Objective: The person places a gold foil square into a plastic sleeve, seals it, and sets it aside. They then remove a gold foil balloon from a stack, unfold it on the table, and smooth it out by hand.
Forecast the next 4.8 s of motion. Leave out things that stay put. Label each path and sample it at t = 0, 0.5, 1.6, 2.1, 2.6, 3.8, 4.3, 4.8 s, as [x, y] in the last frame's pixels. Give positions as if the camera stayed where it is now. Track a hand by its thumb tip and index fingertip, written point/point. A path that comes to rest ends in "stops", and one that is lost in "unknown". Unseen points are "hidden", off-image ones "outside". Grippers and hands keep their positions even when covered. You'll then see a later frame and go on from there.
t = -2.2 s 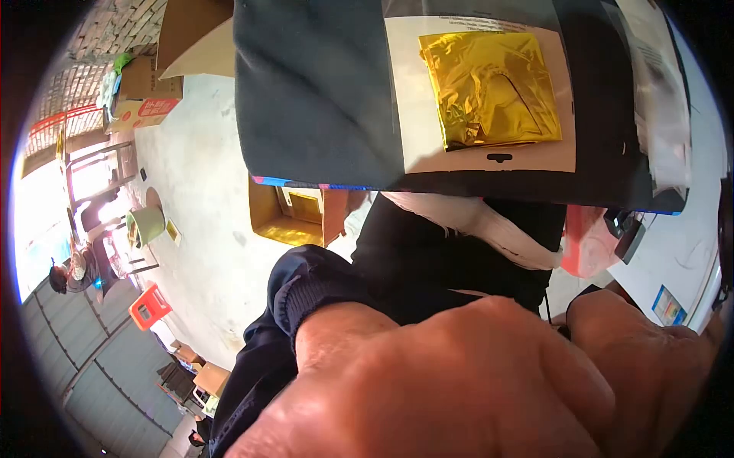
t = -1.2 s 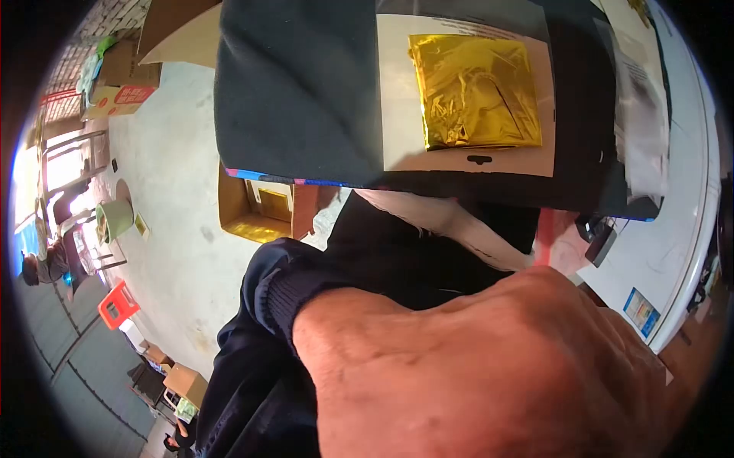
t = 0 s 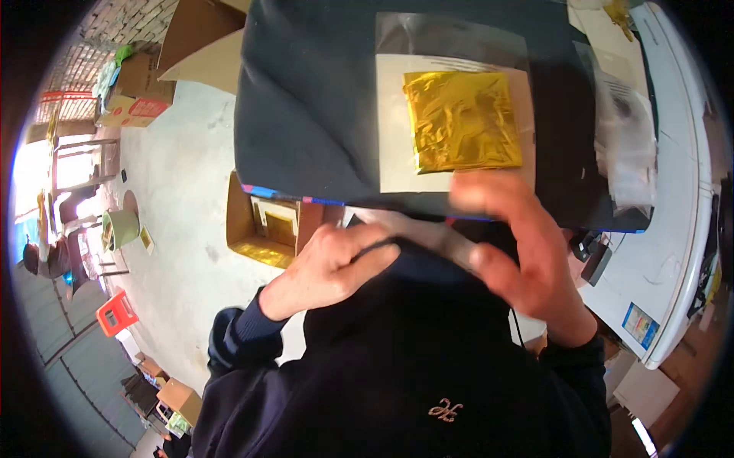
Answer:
clear plastic sleeve with card and gold foil square: [459, 119] [459, 119] [457, 111] [456, 111] [460, 108] [436, 191] [451, 201] [440, 203]
left hand: [392, 260]/[379, 253] [361, 251]/[356, 243] [447, 170]/[462, 142] [438, 166]/[453, 145] [419, 142]/[423, 99] [373, 202]/[382, 170] [364, 203]/[383, 182] [366, 250]/[381, 208]
right hand: [479, 251]/[465, 192] outside [483, 220]/[478, 190] [486, 219]/[477, 190] [524, 190]/[536, 150] [548, 191]/[545, 171] [548, 245]/[518, 229] [528, 243]/[505, 222]

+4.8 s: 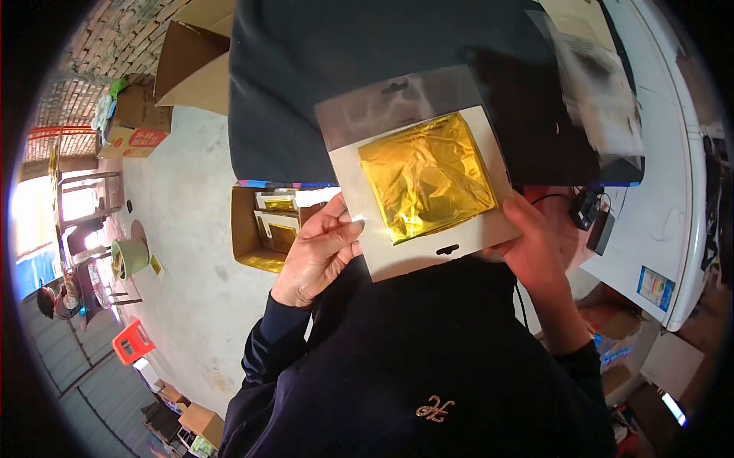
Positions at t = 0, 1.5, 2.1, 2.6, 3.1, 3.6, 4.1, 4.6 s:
clear plastic sleeve with card and gold foil square: [422, 176] [442, 105] [438, 78] [440, 73] [436, 68] [426, 66] [425, 69] [411, 35]
left hand: [355, 224]/[365, 185] [359, 130]/[369, 125] [365, 122]/[364, 102] [364, 115]/[364, 116] [376, 123]/[363, 104] [374, 122]/[360, 109] [376, 128]/[360, 121] [374, 110]/[361, 92]
right hand: [512, 199]/[487, 185] [522, 154]/[503, 130] [510, 130]/[493, 120] [503, 135]/[494, 125] [494, 137]/[493, 118] [490, 129]/[488, 103] [491, 134]/[490, 103] [487, 107]/[488, 80]

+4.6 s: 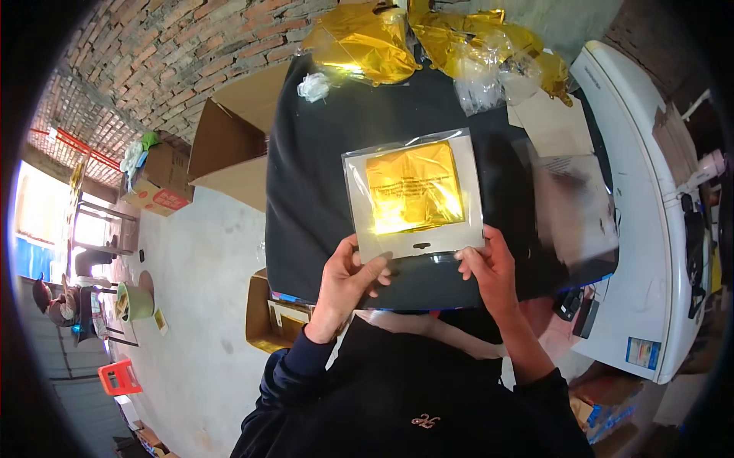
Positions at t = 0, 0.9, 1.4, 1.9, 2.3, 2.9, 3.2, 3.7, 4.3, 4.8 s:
clear plastic sleeve with card and gold foil square: [414, 194] [413, 196] [421, 199] [423, 198] [422, 195] [422, 193] [425, 189] [428, 188] [425, 180] [424, 189]
left hand: [383, 260]/[375, 240] [378, 238]/[380, 244] [393, 242]/[366, 222] [438, 247]/[440, 228] [439, 244]/[441, 226] [438, 237]/[445, 219] [441, 234]/[450, 210] [439, 225]/[443, 195] [415, 203]/[420, 188] [435, 226]/[435, 205]
right hand: [468, 250]/[471, 227] [466, 242]/[472, 228] [475, 242]/[487, 216] [434, 280]/[435, 258] [435, 279]/[433, 259] [438, 280]/[433, 258] [437, 280]/[435, 259] [533, 111]/[529, 104] [496, 75]/[501, 73] [507, 61]/[513, 68]

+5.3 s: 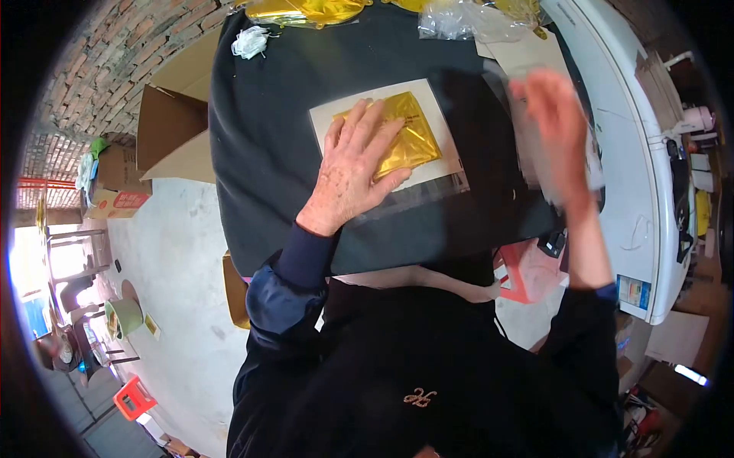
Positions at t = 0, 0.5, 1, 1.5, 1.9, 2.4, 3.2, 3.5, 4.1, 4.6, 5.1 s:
clear plastic sleeve with card and gold foil square: [387, 141] [389, 143] [388, 142] [388, 141] [385, 141] [384, 139] [384, 138] [385, 139] [385, 154] stops
thin white plastic straw: hidden [458, 179] [445, 195] [454, 190] [452, 163] hidden hidden hidden hidden hidden hidden
left hand: [409, 170]/[399, 122] [408, 174]/[398, 128] [413, 190]/[403, 131] [406, 177]/[402, 133] [407, 178]/[400, 132] [409, 176]/[399, 130] [403, 173]/[397, 132] [409, 175]/[398, 133] [407, 190]/[401, 140] [340, 222]/[325, 191] [341, 199]/[325, 182]
right hand: [531, 85]/[527, 79] [469, 195]/[473, 185] [460, 209]/[467, 202] [468, 207]/[468, 201] [459, 181]/[461, 177] [458, 181]/[459, 162] [456, 174]/[451, 150] [448, 168]/[449, 154] [448, 189]/[445, 180] [445, 198]/[436, 188] [442, 196]/[434, 187]

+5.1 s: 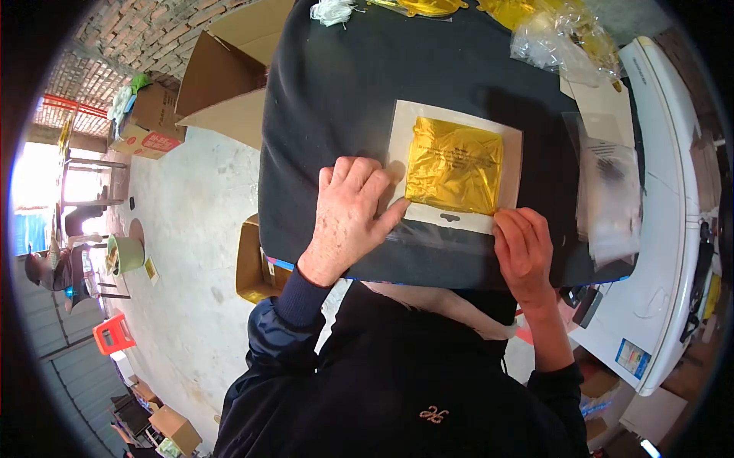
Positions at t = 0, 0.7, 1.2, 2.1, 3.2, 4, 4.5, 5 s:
left hand: [402, 203]/[390, 180] [418, 223]/[417, 197] [471, 233]/[499, 194] [477, 230]/[508, 188] [487, 216]/[515, 166] [483, 215]/[505, 174] [487, 213]/[512, 168] [485, 213]/[511, 168]
right hand: [502, 225]/[500, 216] [502, 234]/[504, 217] [493, 243]/[489, 219] [504, 234]/[507, 223] [506, 225]/[512, 205] [505, 248]/[502, 228] [485, 259]/[488, 231] [479, 250]/[498, 217]

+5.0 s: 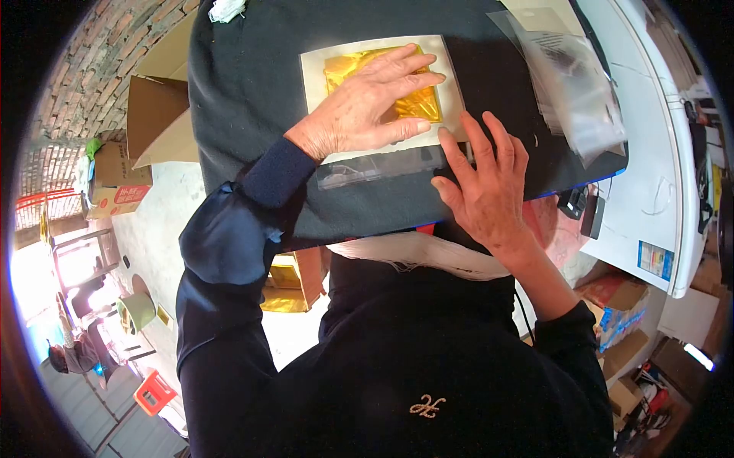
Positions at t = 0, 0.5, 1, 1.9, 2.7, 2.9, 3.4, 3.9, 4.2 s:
clear plastic sleeve with card and gold foil square: [382, 98] [382, 97] [384, 98] [385, 97] [384, 97] [384, 98] [385, 99] [400, 135] [400, 135]
thin clear adhesive backing strip: hidden hidden hidden [396, 173] [392, 172] [390, 172] [425, 319] hidden hidden
left hand: [427, 130]/[441, 76] [427, 134]/[443, 89] [425, 134]/[444, 97] [424, 135]/[445, 97] [424, 134]/[447, 97] [424, 134]/[445, 98] [427, 138]/[445, 101] [442, 156]/[452, 90] [423, 117]/[432, 77]
right hand: [437, 174]/[445, 130] [443, 169]/[452, 126] [474, 193]/[473, 166] [491, 175]/[479, 166] [479, 157]/[481, 155] [476, 194]/[474, 189] [490, 351]/[494, 348] [495, 221]/[494, 196] [492, 201]/[489, 189]

